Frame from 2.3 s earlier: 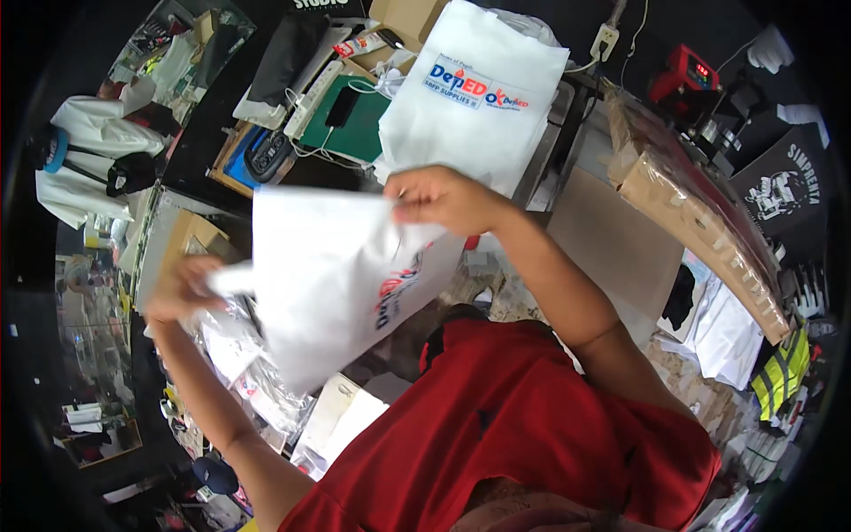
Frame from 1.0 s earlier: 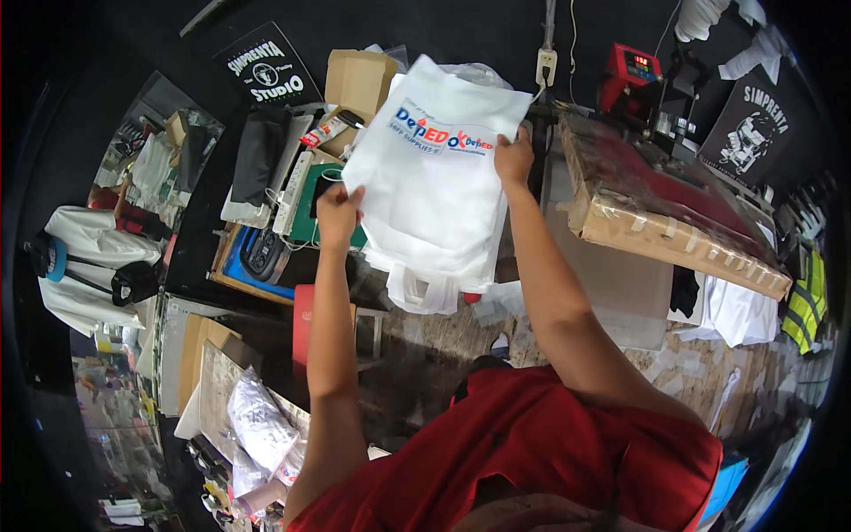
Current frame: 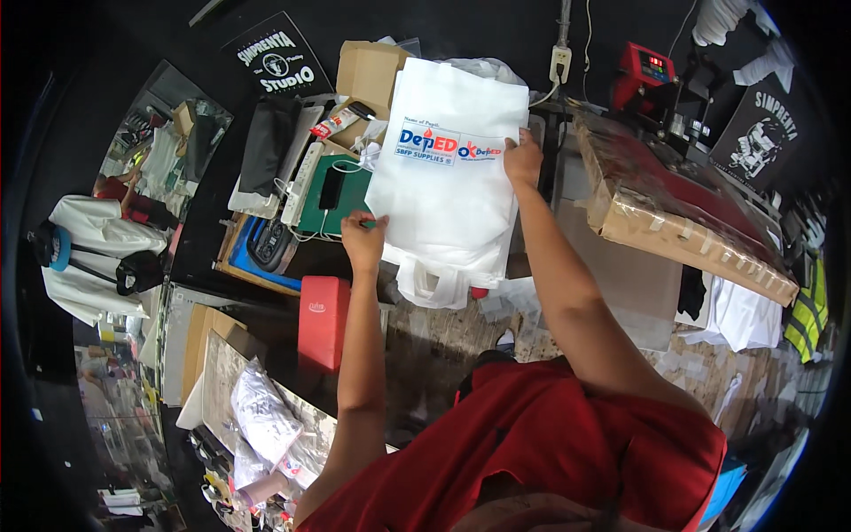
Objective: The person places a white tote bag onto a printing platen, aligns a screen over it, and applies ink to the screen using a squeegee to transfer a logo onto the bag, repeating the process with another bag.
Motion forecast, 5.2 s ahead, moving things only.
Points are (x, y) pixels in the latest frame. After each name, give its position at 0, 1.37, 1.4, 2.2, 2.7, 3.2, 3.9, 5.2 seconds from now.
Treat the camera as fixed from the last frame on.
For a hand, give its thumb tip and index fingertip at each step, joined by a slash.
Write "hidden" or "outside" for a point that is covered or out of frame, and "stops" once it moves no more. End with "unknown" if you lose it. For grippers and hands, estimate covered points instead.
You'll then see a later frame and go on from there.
white tote bag with printed logo: (445, 166) (462, 156) (458, 158) (438, 168) (479, 94) stops
plain white tote bag: hidden hidden hidden hidden hidden (743, 295) (745, 295) (800, 346)
left hand: (382, 220)/(367, 217) (460, 105)/(443, 70) (457, 111)/(438, 79) (419, 135)/(409, 145) (300, 217)/(315, 218) (470, 356)/(472, 363) (522, 375)/(508, 371) (720, 337)/(728, 309)
right hand: (505, 140)/(519, 130) (512, 162)/(534, 140) (508, 163)/(529, 140) (488, 159)/(521, 168) (581, 352)/(566, 345) (705, 324)/(716, 311) (722, 318)/(722, 314) unknown

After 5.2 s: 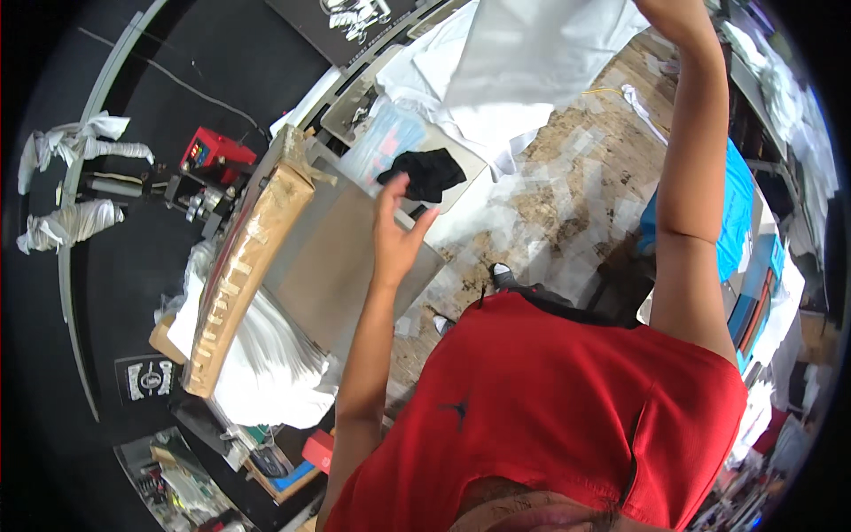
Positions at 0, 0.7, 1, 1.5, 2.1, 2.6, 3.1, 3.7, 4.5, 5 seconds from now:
plain white tote bag: (532, 53) (475, 178) (446, 166) (425, 221) (365, 274) (363, 283) (334, 290) (344, 275) (351, 274) (353, 280)
plain white tote bag: hidden (453, 219) (437, 209) (591, 188) (483, 81) (442, 152) stops
left hand: (435, 213)/(410, 185) (484, 200)/(490, 175) (462, 210)/(469, 193) (392, 238)/(391, 227) (294, 308)/(297, 301) (375, 351)/(375, 348) (309, 349)/(323, 323) (403, 357)/(409, 348) (331, 304)/(325, 313) (327, 303)/(325, 312)
right hand: outside (480, 240)/(494, 185) (478, 227)/(481, 186) (625, 169)/(629, 156) (430, 76)/(439, 56) (458, 258)/(468, 252) (414, 264)/(421, 262) (427, 263)/(434, 252) (383, 224)/(393, 215) (385, 223)/(396, 213)

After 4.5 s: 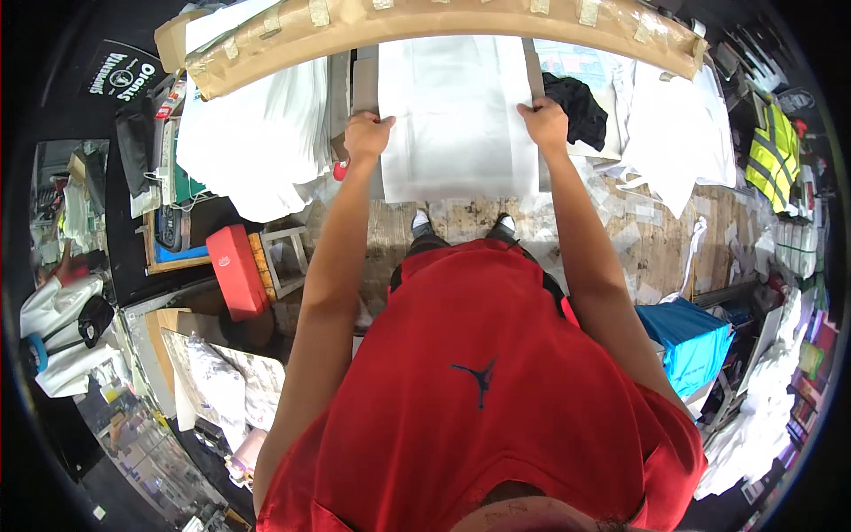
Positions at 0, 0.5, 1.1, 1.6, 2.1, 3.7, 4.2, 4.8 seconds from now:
plain white tote bag: (457, 113) (455, 116) (459, 110) (451, 128) (448, 165) (457, 191) stops
red heat press top platen with lever: (445, 16) (445, 16) (445, 16) (445, 16) (445, 16) (511, 62) (473, 86) (469, 80)
left hand: (392, 118)/(375, 121) (388, 114)/(375, 120) (422, 118)/(413, 105) (504, 127)/(500, 87) (445, 104)/(431, 84) unknown
right hand: (519, 107)/(532, 110) (521, 108)/(534, 110) (521, 108)/(533, 112) (523, 111)/(532, 113) (456, 115)/(466, 99) (588, 129)/(588, 130) (586, 80)/(600, 86) (608, 71)/(608, 73)

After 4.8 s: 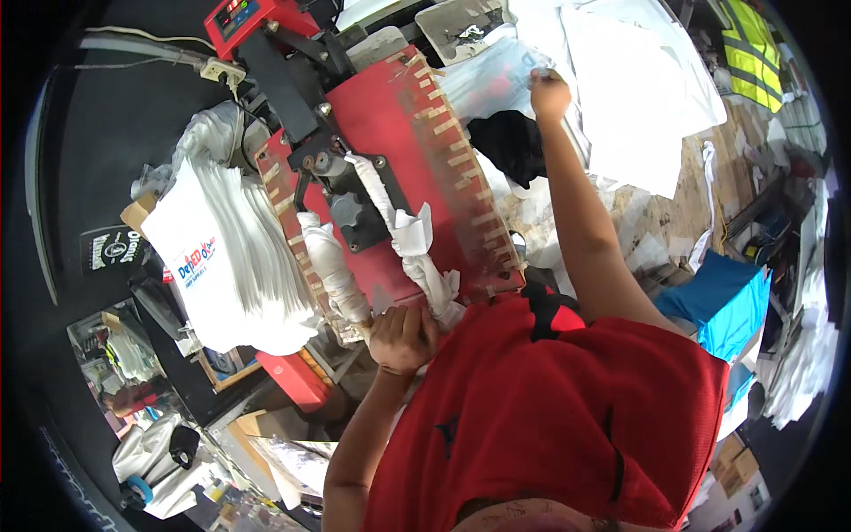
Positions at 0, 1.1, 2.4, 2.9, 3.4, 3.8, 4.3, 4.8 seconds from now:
red heat press top platen with lever: (386, 199) (316, 194) stops
translucent logo transfer film: (492, 77) (308, 300) (312, 311) (345, 412) (464, 465) (478, 381) (440, 294) (412, 246)
left hand: (424, 312)/(419, 318) (284, 322)/(265, 302) (286, 358)/(276, 334) (305, 447)/(294, 430) (378, 476)/(389, 483) (396, 396)/(410, 393) (399, 324)/(396, 306) (358, 275)/(342, 264)
right hand: (534, 74)/(535, 75) (387, 274)/(383, 261) (382, 277)/(381, 268) (514, 348)/(500, 315) (551, 420)/(554, 409) (565, 341)/(541, 341) (478, 273)/(477, 265) (472, 213)/(476, 200)

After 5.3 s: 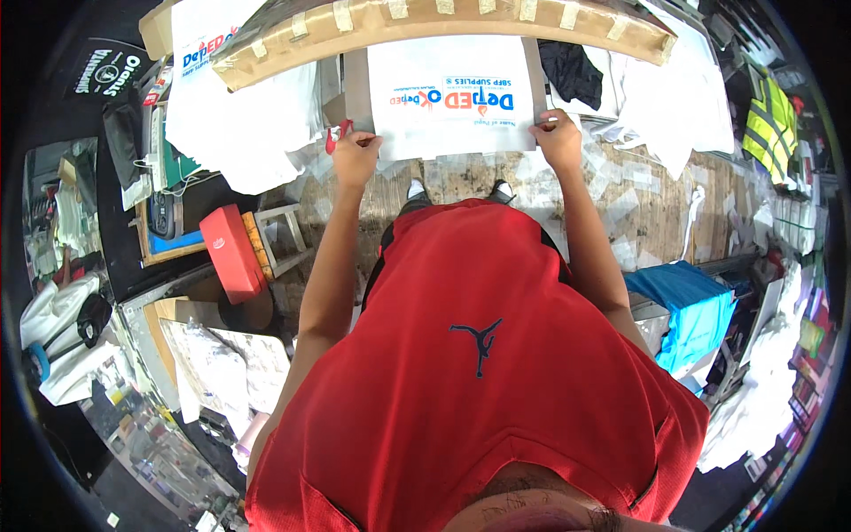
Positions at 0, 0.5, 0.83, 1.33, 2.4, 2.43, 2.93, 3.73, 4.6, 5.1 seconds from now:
plain white tote bag: (449, 77) (449, 77) (449, 77) (443, 48) (435, 23) stops
translucent logo transfer film: (452, 104) (453, 99) (452, 101) (455, 101) (449, 103) (449, 103) (450, 57) stops
left hand: (379, 138)/(371, 137) (427, 81)/(421, 61) (406, 66)/(401, 44) (394, 52)/(355, 49) (405, 54)/(407, 44) (404, 55)/(405, 46) (434, 82)/(429, 58) (467, 108)/(443, 70) stops
right hand: (532, 128)/(543, 119) (494, 112)/(511, 80) (493, 116)/(513, 74) (501, 48)/(530, 42) (485, 97)/(498, 71) (486, 98)/(496, 73) (485, 48)/(487, 36) (504, 47)/(509, 34) (715, 57)/(715, 63) unknown

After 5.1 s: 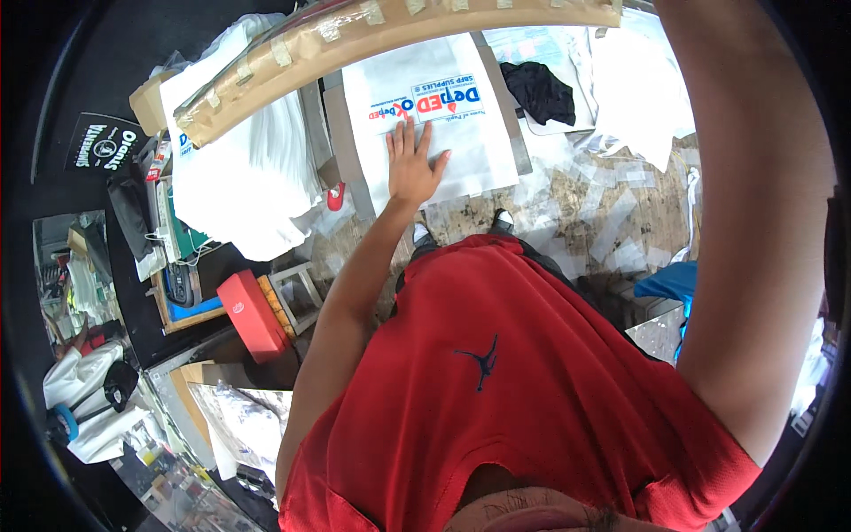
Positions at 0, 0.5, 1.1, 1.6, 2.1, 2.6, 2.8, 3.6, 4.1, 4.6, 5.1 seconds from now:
red heat press top platen with lever: (379, 20) (423, 72) (416, 97) (417, 93) (410, 84) (414, 93) (417, 86) (412, 93) (416, 87) (413, 81) (413, 80)
left hand: (447, 153)/(427, 124) (491, 212)/(485, 176) (473, 165)/(458, 114) (465, 151)/(450, 114) (465, 150)/(444, 116) (453, 148)/(438, 121) (455, 148)/(440, 125) (439, 144)/(429, 129) (456, 146)/(441, 126) stops

